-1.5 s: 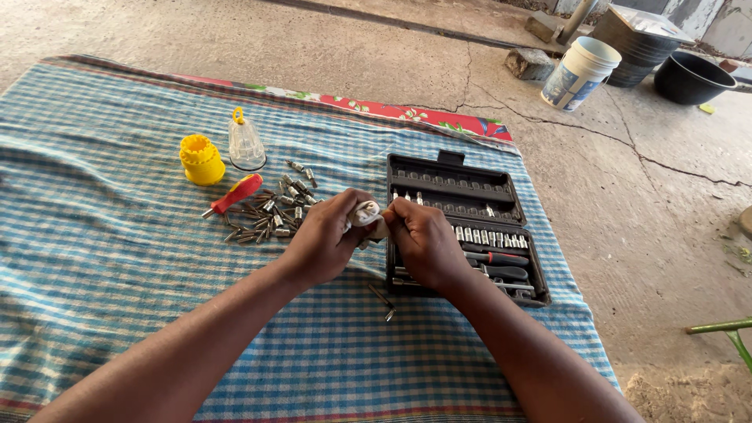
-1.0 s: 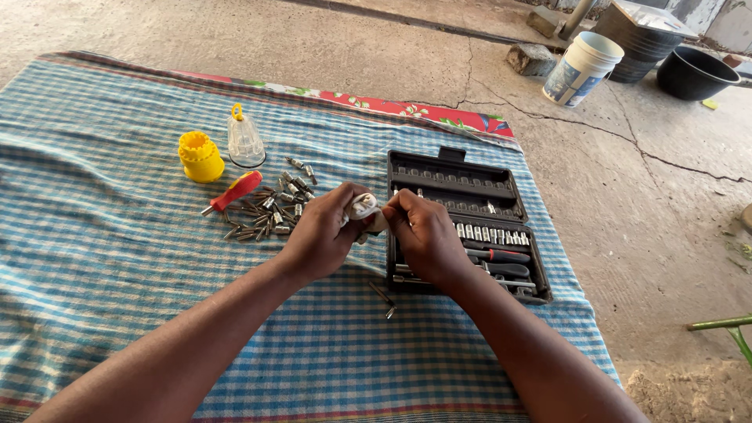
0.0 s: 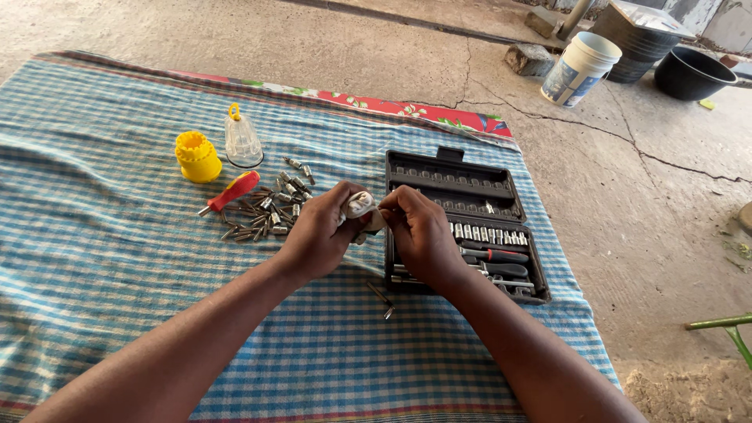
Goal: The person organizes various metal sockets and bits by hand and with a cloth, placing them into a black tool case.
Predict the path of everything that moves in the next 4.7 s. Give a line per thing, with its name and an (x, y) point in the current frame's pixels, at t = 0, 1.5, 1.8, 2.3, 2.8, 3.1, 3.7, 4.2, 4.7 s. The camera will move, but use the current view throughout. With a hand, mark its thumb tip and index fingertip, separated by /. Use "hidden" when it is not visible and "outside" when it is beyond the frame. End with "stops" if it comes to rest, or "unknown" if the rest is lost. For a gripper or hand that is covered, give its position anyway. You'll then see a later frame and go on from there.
chrome bit socket: (377, 208) (392, 198) (396, 196) (381, 205) stops
right hand: (382, 209)/(385, 213) (402, 192)/(407, 181) (406, 188)/(408, 182) (389, 212)/(383, 207) (383, 208)/(383, 211) (387, 209)/(382, 200) (384, 210)/(384, 211) (386, 210)/(381, 197) (383, 205)/(383, 211)

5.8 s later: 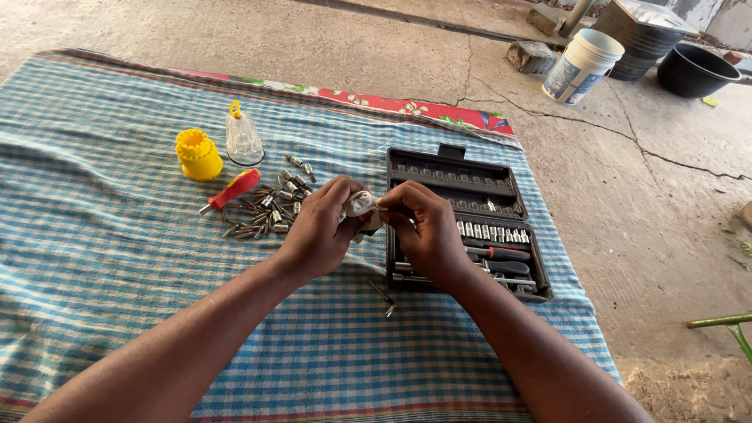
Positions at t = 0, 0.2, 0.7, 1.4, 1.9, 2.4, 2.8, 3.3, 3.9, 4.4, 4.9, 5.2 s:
right hand: (385, 213)/(380, 210) (385, 210)/(383, 207) (386, 208)/(381, 206) (381, 208)/(378, 201) (381, 210)/(383, 212) (383, 209)/(380, 207) (383, 205)/(389, 226) (383, 210)/(384, 207) (379, 209)/(383, 197) (377, 208)/(381, 205) stops

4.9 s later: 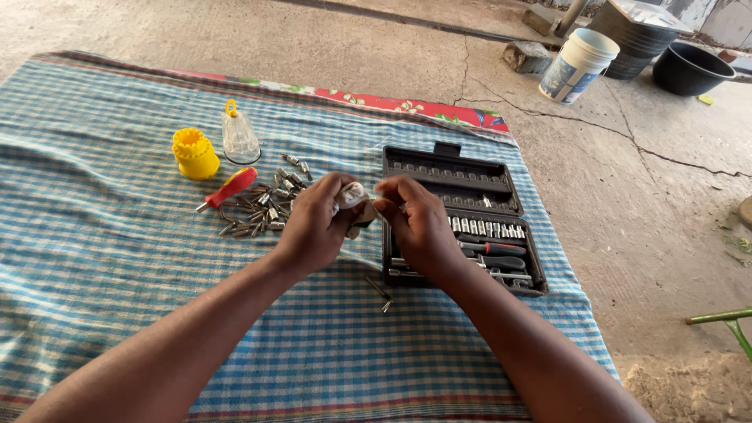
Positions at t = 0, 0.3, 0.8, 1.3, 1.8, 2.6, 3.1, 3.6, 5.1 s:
white and green cloth rag: (351, 201) (355, 204) (360, 206) (348, 192) (363, 207) (362, 207) (354, 201) (355, 202) (299, 151)
chrome bit socket: (374, 197) (374, 202) (377, 204) (383, 189) (380, 203) (380, 205) (432, 164) (428, 190) (441, 181)
left hand: (357, 207)/(356, 190) (355, 208)/(358, 190) (358, 213)/(363, 190) (355, 193)/(353, 180) (364, 214)/(368, 190) (359, 217)/(365, 191) (360, 203)/(360, 186) (359, 204)/(359, 186) (302, 148)/(301, 139)
right hand: (376, 198)/(378, 202) (378, 208)/(377, 202) (380, 203)/(380, 208) (390, 195)/(389, 187) (385, 194)/(384, 207) (383, 199)/(384, 211) (441, 167)/(436, 160) (432, 191)/(431, 185) (445, 180)/(445, 177)

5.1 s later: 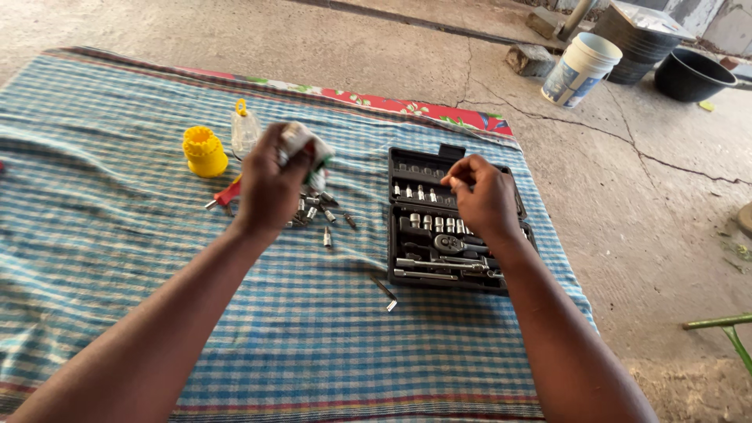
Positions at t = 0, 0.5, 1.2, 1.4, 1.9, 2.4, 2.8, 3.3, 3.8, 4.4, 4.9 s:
white and green cloth rag: (305, 150) (284, 143) (290, 146) (291, 146) (294, 149) (298, 151) stops
chrome bit socket: (445, 182) (428, 196) stops
left hand: (308, 148)/(307, 138) (287, 132)/(287, 134) (292, 135)/(292, 132) (294, 136)/(293, 134) (297, 138)/(297, 138) (300, 140)/(299, 141) stops
right hand: (449, 181)/(449, 178) (441, 189)/(430, 182) (444, 194)/(425, 186) (443, 194)/(425, 185) (448, 187)/(430, 174) (452, 190)/(434, 178) (449, 192)/(429, 180) (441, 189)/(428, 179) (449, 186)/(433, 175) (446, 193)/(425, 178) (448, 193)/(422, 181)

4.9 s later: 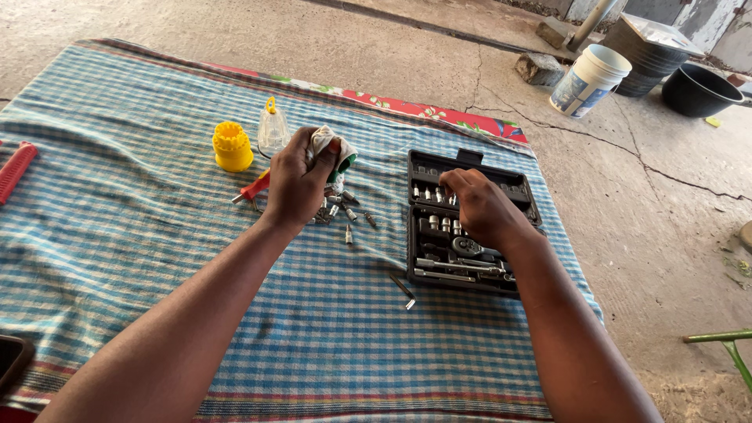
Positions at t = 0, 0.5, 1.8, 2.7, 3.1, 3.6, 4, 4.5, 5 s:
chrome bit socket: (451, 197) (459, 187) (521, 210) (529, 211) (531, 211) (533, 199) (523, 210) (518, 209) (514, 215)
right hand: (471, 197)/(445, 184) (460, 189)/(457, 183) (520, 208)/(521, 199) (528, 211)/(526, 203) (551, 210)/(526, 205) (531, 196)/(533, 191) (523, 205)/(524, 201) (517, 211)/(531, 192) (516, 205)/(532, 192)

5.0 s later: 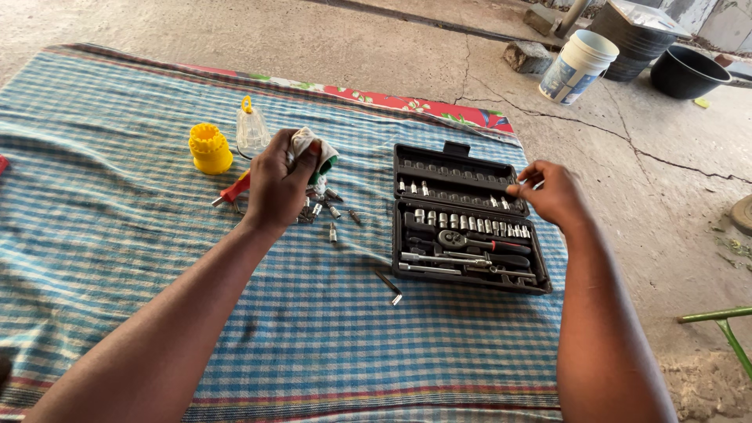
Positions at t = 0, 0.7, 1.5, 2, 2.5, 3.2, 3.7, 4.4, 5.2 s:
white and green cloth rag: (313, 152) (270, 130) (290, 142) (344, 179) (368, 201) stops
chrome bit socket: hidden hidden (370, 161) (379, 195) (374, 192) (382, 195) stops
left hand: (315, 145)/(313, 144) (251, 115)/(274, 113) (282, 127)/(282, 114) (338, 171)/(341, 155) (371, 210)/(377, 176) (372, 213)/(377, 184) (376, 216)/(379, 191) (373, 209)/(373, 187) (375, 208)/(378, 189)
right hand: (505, 198)/(520, 184) (331, 169)/(328, 164) (376, 169)/(360, 162) (388, 195)/(383, 192) (388, 204)/(382, 195) (384, 199)/(387, 210) (388, 201)/(390, 214) (388, 206)/(386, 201) (387, 199)/(392, 207)

